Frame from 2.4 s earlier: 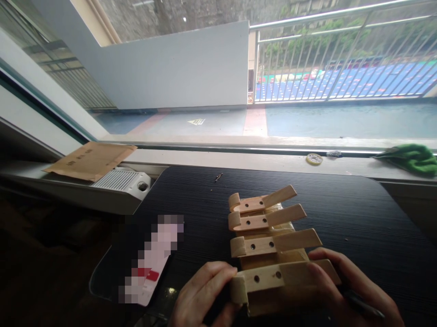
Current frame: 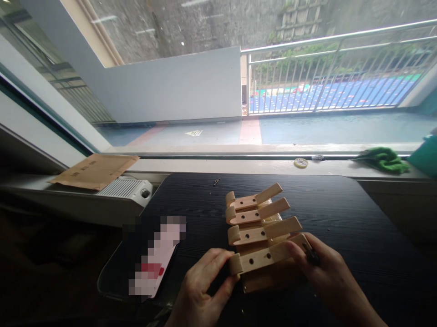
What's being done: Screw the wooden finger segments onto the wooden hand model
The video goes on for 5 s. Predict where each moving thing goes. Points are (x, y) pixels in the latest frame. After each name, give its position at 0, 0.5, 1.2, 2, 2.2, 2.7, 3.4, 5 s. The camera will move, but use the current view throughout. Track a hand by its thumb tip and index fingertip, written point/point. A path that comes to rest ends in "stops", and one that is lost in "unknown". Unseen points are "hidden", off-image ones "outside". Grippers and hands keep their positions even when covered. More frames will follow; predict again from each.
black-handled screwdriver: (311, 253) (308, 259) (303, 256) (305, 260) (304, 260) (302, 258) (302, 258) hidden
small black screw: (215, 183) (215, 183) (210, 179) (217, 182) (229, 213) hidden hidden (252, 260)
left hand: (230, 274)/(236, 258) (231, 274)/(237, 257) (209, 176)/(207, 175) (217, 184)/(215, 187) (227, 215)/(230, 217) (252, 267)/(262, 275) (250, 259)/(261, 270) (244, 263)/(266, 243)

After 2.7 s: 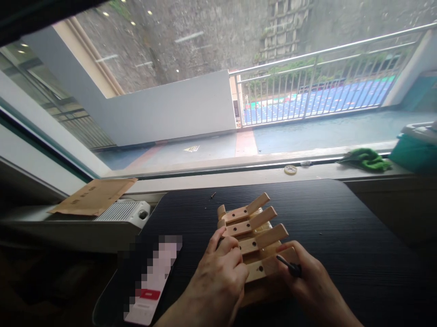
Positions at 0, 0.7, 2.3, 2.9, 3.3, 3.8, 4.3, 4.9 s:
curved wooden finger segment: (258, 270) (258, 270) (251, 274) (246, 275) (245, 276) (249, 277) (243, 277) (249, 274)
black-handled screwdriver: (290, 266) (290, 265) hidden (251, 276) (249, 276) hidden hidden (234, 273)
small black screw: hidden hidden (242, 274) hidden hidden hidden hidden (230, 280)
left hand: (242, 280)/(251, 287) (241, 272)/(252, 282) (236, 276)/(254, 253) (237, 276)/(254, 255) (237, 276)/(253, 257) (235, 275)/(253, 262) (223, 288)/(229, 253) (229, 292)/(231, 267)

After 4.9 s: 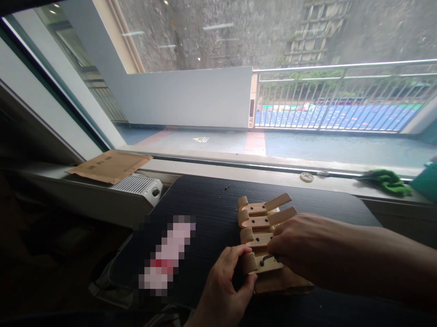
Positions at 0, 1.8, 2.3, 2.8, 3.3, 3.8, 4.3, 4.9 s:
left hand: (248, 276)/(254, 253) (255, 269)/(269, 257) (253, 265)/(260, 274) (254, 265)/(265, 272) (252, 266)/(265, 272) (253, 267)/(264, 273) (253, 270)/(262, 278) (252, 269)/(264, 272)

